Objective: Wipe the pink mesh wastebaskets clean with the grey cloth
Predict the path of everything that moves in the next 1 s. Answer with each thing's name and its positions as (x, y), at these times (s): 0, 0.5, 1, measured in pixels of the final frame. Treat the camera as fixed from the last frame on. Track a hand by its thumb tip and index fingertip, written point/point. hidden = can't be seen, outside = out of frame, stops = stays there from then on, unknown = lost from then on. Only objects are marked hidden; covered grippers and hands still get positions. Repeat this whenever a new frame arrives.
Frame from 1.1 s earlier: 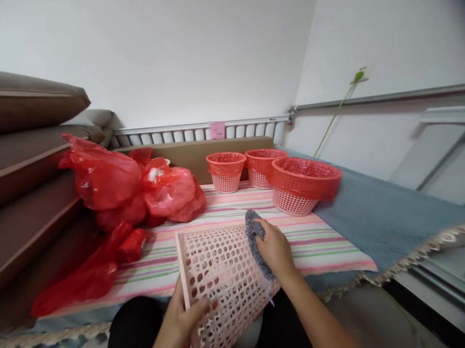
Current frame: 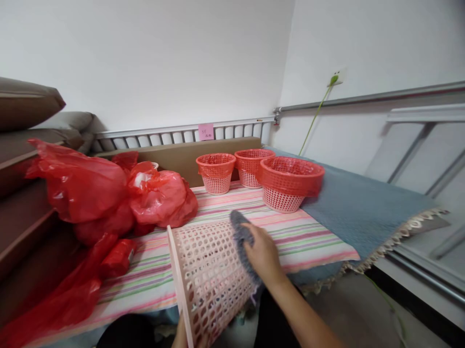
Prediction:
grey cloth: (243, 244) (180, 261) (255, 241)
right hand: (247, 245)/(237, 228) (188, 282)/(176, 257) (259, 234)/(254, 219)

